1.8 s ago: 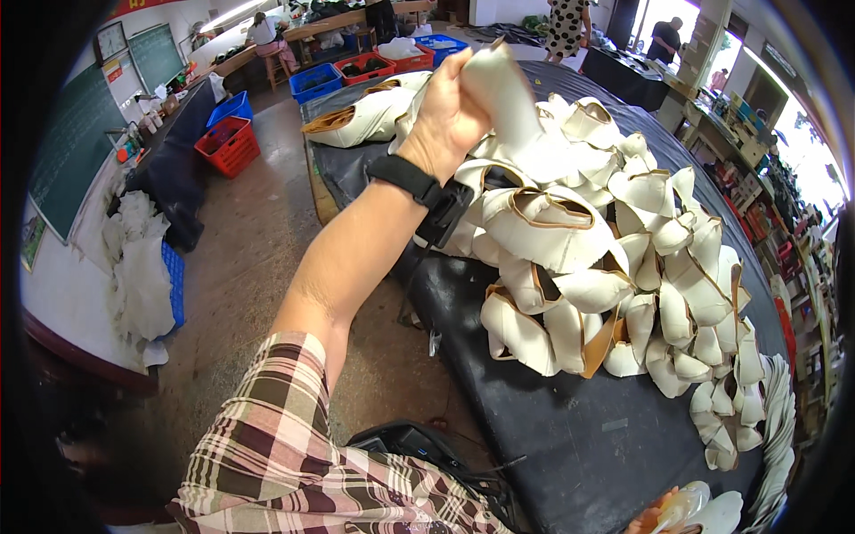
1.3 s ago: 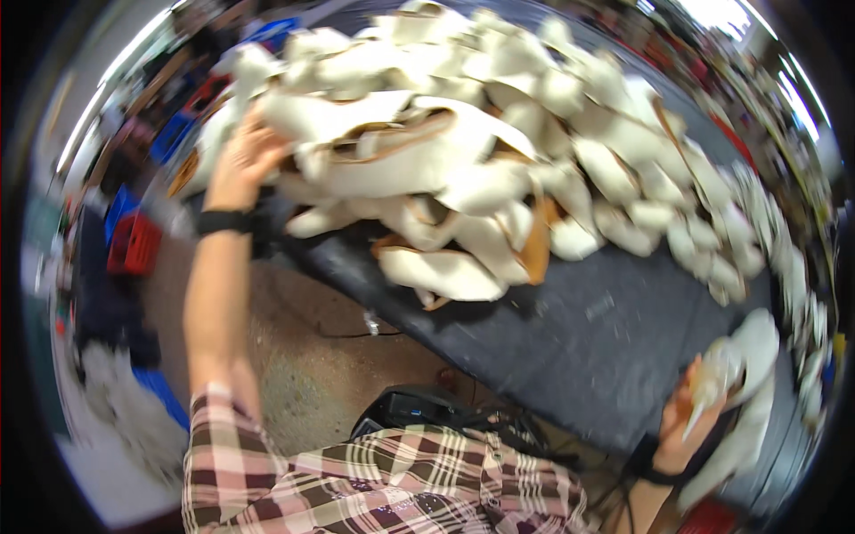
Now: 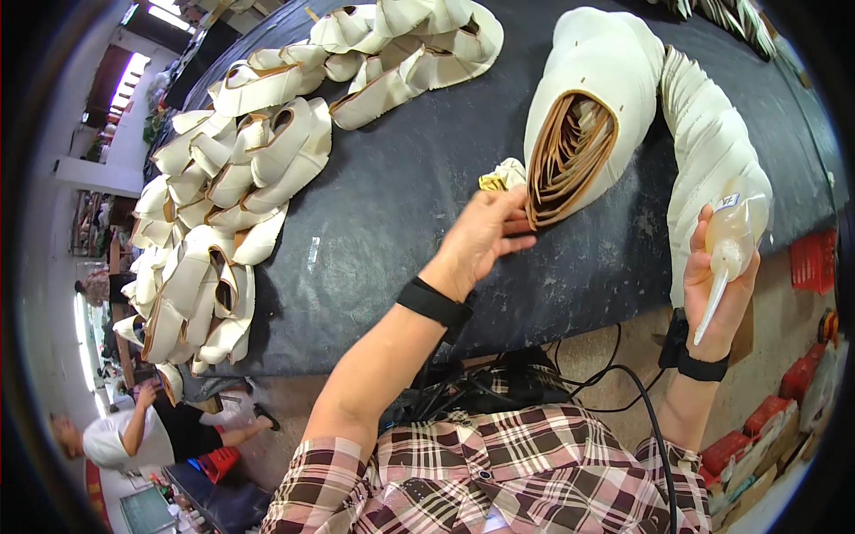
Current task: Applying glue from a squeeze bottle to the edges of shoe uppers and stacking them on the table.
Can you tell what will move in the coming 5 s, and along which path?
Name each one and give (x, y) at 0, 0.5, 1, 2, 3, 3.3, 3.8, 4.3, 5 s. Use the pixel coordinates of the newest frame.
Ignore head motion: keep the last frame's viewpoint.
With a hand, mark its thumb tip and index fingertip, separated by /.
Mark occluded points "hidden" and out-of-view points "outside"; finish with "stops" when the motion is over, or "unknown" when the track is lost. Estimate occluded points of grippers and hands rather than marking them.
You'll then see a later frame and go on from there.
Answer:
clear squeeze bottle of glue: (735, 230) (719, 209) (696, 197) (624, 167) (487, 84) (475, 87) (501, 91) (502, 105) (518, 109)
white shoe upper with brown lining: (585, 127) (580, 117) (570, 123) (339, 217) (335, 246) (335, 247) (333, 246) (335, 242) (340, 242)
left hand: (521, 188)/(525, 192) (535, 169)/(542, 170) (508, 155)/(517, 157) (290, 257)/(307, 238) (319, 300)/(321, 231) (321, 296)/(318, 230) (319, 298)/(316, 226) (315, 296)/(319, 223) (321, 299)/(326, 225)
right hand: (751, 246)/(728, 204) (735, 214)/(709, 182) (728, 200)/(700, 176) (641, 166)/(605, 140) (493, 89)/(492, 58) (485, 94)/(477, 65) (504, 90)/(492, 69) (508, 104)/(491, 88) (521, 111)/(509, 84)

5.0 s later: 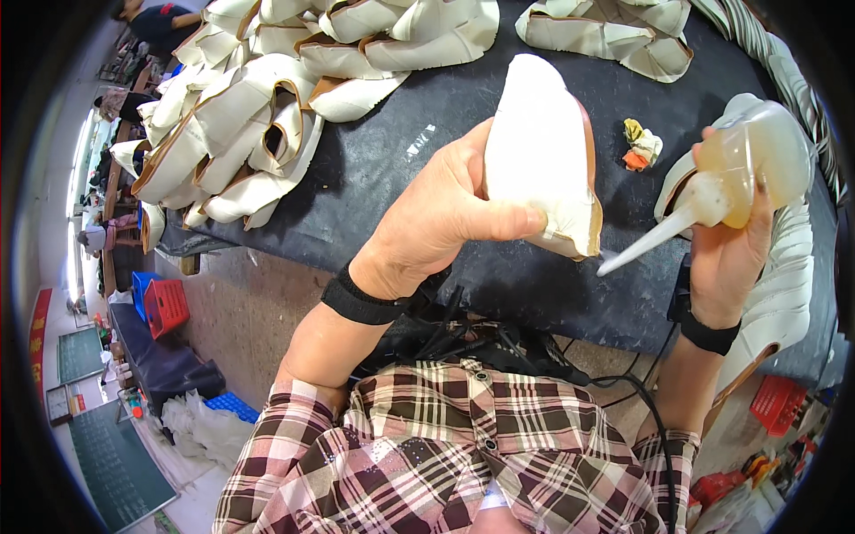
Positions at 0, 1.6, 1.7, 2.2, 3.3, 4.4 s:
clear squeeze bottle of glue: (745, 168) (704, 211) (709, 212) (778, 322) (782, 331) (765, 226)
white shoe upper with brown lining: (542, 156) (184, 103) (180, 111) hidden hidden hidden
white shoe upper with brown lining: (731, 178) (731, 178) (731, 178) (731, 178) (728, 135) (518, 143)
left hand: (552, 220)/(551, 129) (157, 134)/(176, 118) (159, 138)/(179, 125) (616, 198)/(611, 189) (572, 84)/(608, 91) (532, 193)/(540, 118)
right hand: (759, 180)/(740, 140) (721, 236)/(688, 186) (728, 235)/(694, 186) (784, 342)/(778, 295) (789, 341)/(786, 310) (779, 243)/(762, 197)

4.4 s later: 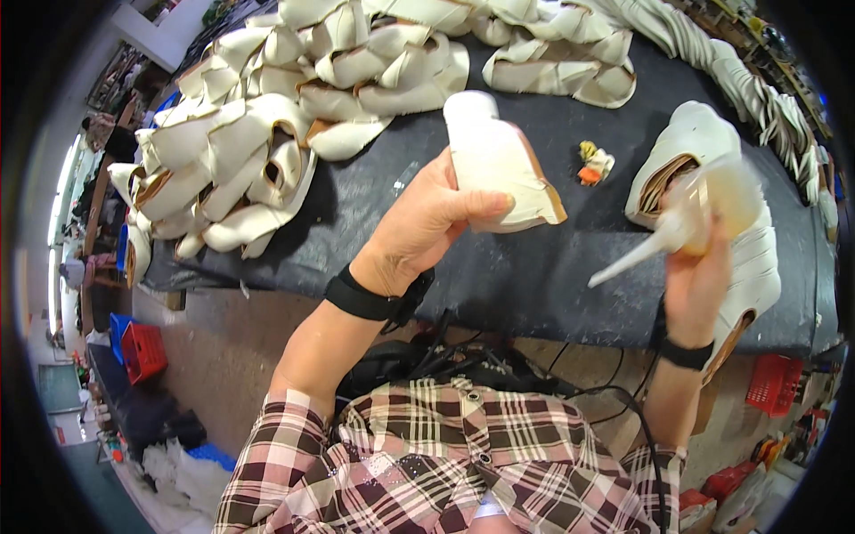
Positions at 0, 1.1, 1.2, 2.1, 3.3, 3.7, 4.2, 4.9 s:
clear squeeze bottle of glue: (708, 207) (676, 157) (676, 160) (670, 167) (552, 169) (550, 182) (571, 207) (747, 294)
white shoe upper with brown lining: (500, 166) (509, 211) (509, 210) (506, 212) hidden (87, 182) (158, 173) hidden
left hand: (513, 198)/(513, 148) (525, 243)/(517, 173) stops
right hand: (722, 215)/(703, 186) (690, 166)/(673, 138) (692, 168)/(672, 139) (682, 174)/(663, 147) (573, 162)/(531, 163) (568, 183)/(530, 179) (587, 213)/(559, 194) (759, 307)/(746, 275)

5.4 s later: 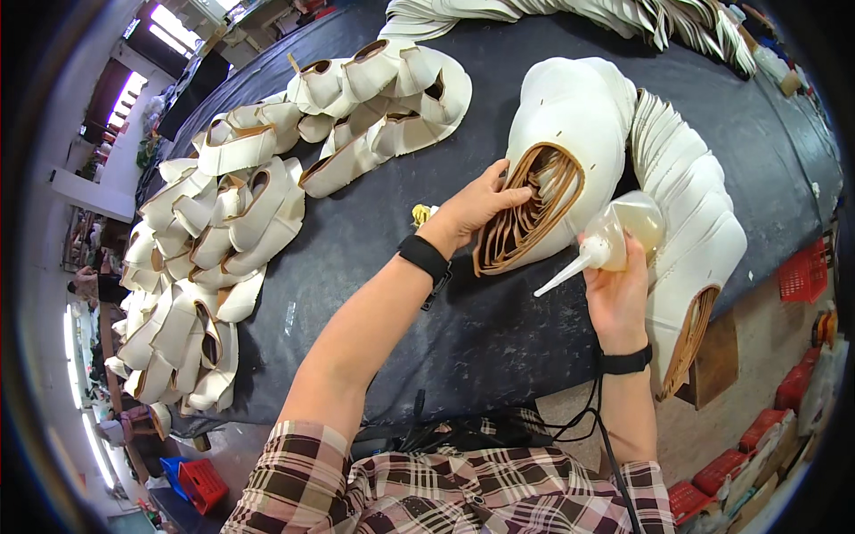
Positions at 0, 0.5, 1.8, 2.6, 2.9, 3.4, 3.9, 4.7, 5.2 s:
clear squeeze bottle of glue: (621, 232) (611, 244) (463, 261) (423, 275) (359, 284) (302, 254) (322, 254) (325, 259) (331, 253)
white shoe upper with brown lining: (558, 180) (528, 201) (255, 371) (228, 398) (206, 411) (219, 409) (216, 409) (214, 408) (215, 386)
left hand: (535, 190)/(515, 166) (478, 218)/(465, 206) (242, 355)/(256, 341) (224, 376)/(239, 355) (215, 398)/(222, 361) (240, 409)/(235, 362) (235, 408)/(234, 362) (232, 408)/(233, 360) (239, 386)/(235, 339)
right hand: (630, 233)/(613, 220) (626, 244)/(608, 227) (463, 263)/(456, 254) (424, 285)/(420, 260) (350, 301)/(358, 259) (294, 274)/(304, 227) (310, 268)/(324, 221) (314, 275)/(323, 226) (318, 260)/(330, 226)

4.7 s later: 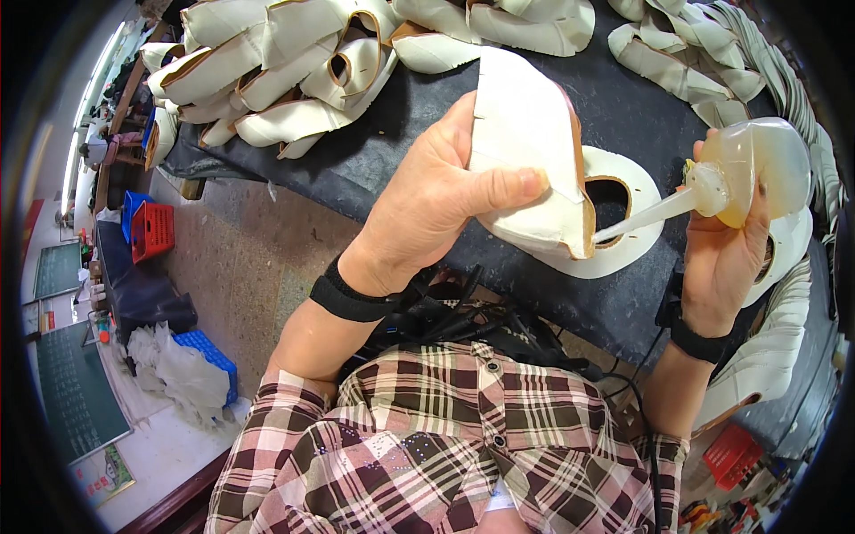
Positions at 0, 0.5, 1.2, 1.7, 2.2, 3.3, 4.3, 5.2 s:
clear squeeze bottle of glue: (745, 174) (724, 159) (670, 124) (583, 138) (572, 160) (732, 287) (761, 259) (692, 227)
white shoe upper with brown lining: (532, 154) (537, 129) hidden (161, 6) (145, 35) hidden hidden hidden
white shoe upper with brown lining: (616, 214) (616, 214) (616, 214) (616, 214) (616, 214) (565, 200) (566, 142) (609, 173)
left hand: (553, 181)/(534, 108) (563, 156)/(547, 90) unknown
right hand: (762, 190)/(742, 145) (744, 168)/(717, 132) (688, 129)/(641, 114) (616, 131)/(579, 123) (551, 179)/(582, 148) (741, 300)/(726, 265) (764, 269)/(749, 229) (711, 239)/(684, 218)

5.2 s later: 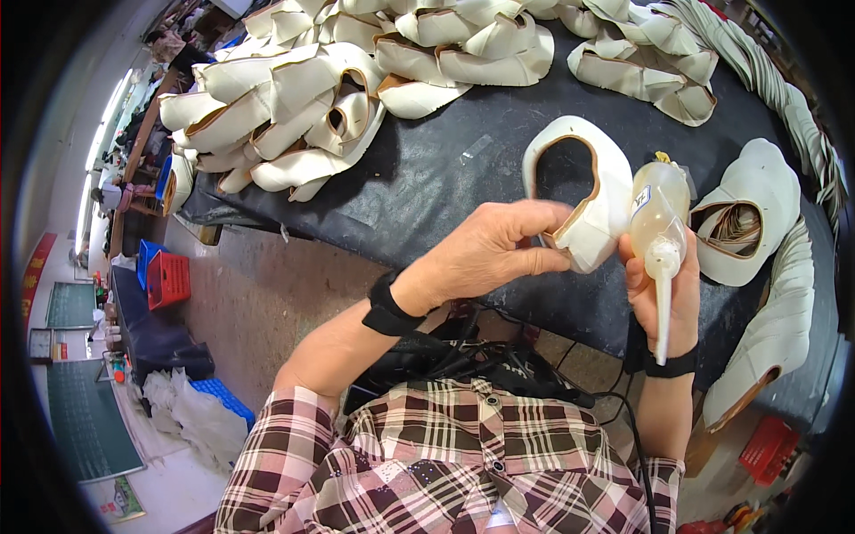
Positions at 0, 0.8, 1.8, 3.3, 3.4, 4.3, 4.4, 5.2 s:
clear squeeze bottle of glue: (660, 218) (736, 183) (731, 192) (710, 228) (702, 229) (718, 270) (728, 277) (730, 336)
white shoe upper with brown lining: (585, 191) (596, 205) (595, 202) outside outside outside outside hidden
white shoe upper with brown lining: (741, 224) (741, 224) (741, 224) (741, 224) (741, 224) (741, 224) (741, 224) (718, 229)
left hand: (555, 259)/(570, 225) (583, 263)/(593, 239) (584, 256)/(593, 241) outside outside outside outside (656, 223)/(668, 189)
right hand: (682, 224)/(650, 211) (748, 191)/(740, 160) (740, 200)/(730, 172) (729, 242)/(699, 218) (723, 243)/(691, 222) (735, 281)/(700, 255) (742, 291)/(709, 263) (739, 342)/(730, 321)

